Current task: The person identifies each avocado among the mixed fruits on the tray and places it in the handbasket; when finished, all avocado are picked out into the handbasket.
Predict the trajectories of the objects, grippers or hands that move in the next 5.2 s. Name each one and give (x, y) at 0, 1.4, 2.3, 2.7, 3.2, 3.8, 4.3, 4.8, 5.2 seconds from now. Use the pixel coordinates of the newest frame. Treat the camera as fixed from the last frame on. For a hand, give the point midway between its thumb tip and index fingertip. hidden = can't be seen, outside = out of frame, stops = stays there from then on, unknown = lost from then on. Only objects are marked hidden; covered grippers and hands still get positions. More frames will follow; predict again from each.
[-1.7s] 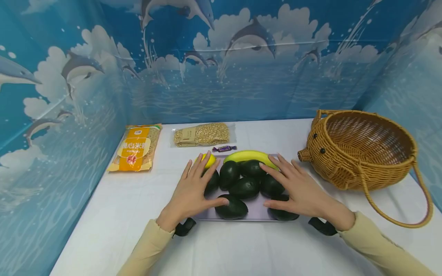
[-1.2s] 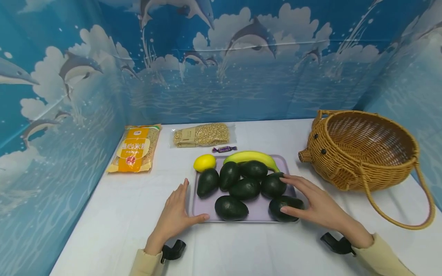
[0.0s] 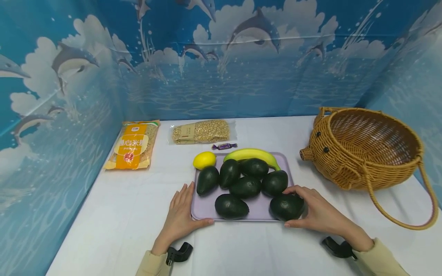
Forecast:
dark green avocado: (287, 207) (297, 195) (315, 163) (331, 150) (351, 141) (374, 131) (376, 133) (375, 137) (372, 141)
right hand: (291, 209) (295, 196) (316, 163) (334, 150) (356, 138) (380, 129) (384, 133) (385, 134) (383, 137)

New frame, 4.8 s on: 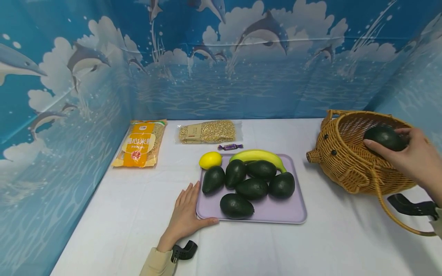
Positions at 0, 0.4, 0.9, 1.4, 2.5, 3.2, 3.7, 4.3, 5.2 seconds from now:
dark green avocado: (385, 140) (381, 144) (371, 150) hidden hidden hidden hidden hidden hidden
dark green avocado: (282, 186) (282, 186) (282, 186) (282, 186) (282, 186) (281, 185) (285, 187) (286, 190) (289, 194)
right hand: (395, 137) (393, 141) (389, 144) (374, 146) (298, 178) (286, 185) (285, 187) (287, 190) (287, 193)

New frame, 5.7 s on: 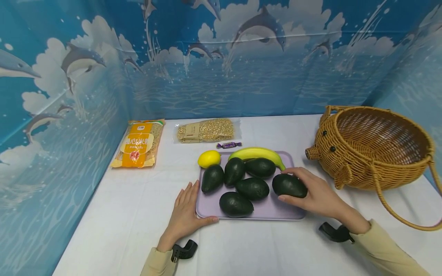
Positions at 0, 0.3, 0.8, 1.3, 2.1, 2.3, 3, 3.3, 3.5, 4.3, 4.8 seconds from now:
dark green avocado: (289, 186) (292, 182) (300, 170) (310, 161) (348, 139) (360, 137) (383, 133) (385, 135) (384, 138) (382, 140) (376, 144)
right hand: (289, 185) (292, 180) (299, 168) (311, 158) (350, 137) (362, 133) (388, 128) (388, 129) (389, 130) (388, 133) (386, 136)

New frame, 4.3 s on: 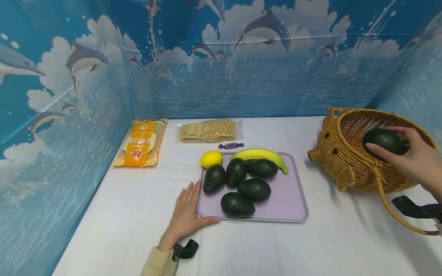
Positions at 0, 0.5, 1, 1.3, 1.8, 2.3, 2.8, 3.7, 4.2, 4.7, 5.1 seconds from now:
dark green avocado: (385, 143) (380, 147) (364, 142) stops
dark green avocado: (238, 205) (238, 205) (238, 205) (238, 205) (238, 205) (238, 205) (238, 205) (234, 204) (234, 203) (244, 196) (251, 183)
right hand: (392, 137) (390, 139) (377, 148) (346, 160) (294, 176) (252, 195) (236, 205) (232, 210) (232, 207) (241, 199) (251, 186)

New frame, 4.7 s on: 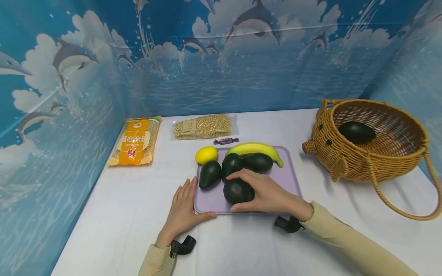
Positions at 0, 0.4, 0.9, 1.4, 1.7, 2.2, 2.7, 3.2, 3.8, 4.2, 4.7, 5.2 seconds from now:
dark green avocado: (239, 191) (246, 178) (267, 166) (299, 149) (322, 140) (356, 134) (382, 125) (386, 124) (381, 130) (379, 133) (375, 135) (357, 134)
right hand: (236, 194) (246, 180) (270, 165) (302, 146) (326, 136) (358, 128) (384, 118) (390, 118) (382, 123) (381, 124) (379, 128) (379, 128)

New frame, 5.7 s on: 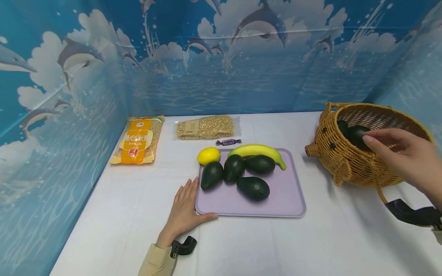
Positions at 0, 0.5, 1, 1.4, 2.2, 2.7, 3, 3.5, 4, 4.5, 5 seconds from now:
dark green avocado: (253, 189) (253, 189) (253, 189) (253, 189) (252, 187) (253, 190) (255, 192) (266, 181) (289, 164) (323, 145) (357, 129)
right hand: (372, 138) (314, 157) (272, 173) (258, 179) (253, 185) (253, 190) (255, 191) (266, 180) (288, 162) (321, 142) (357, 124)

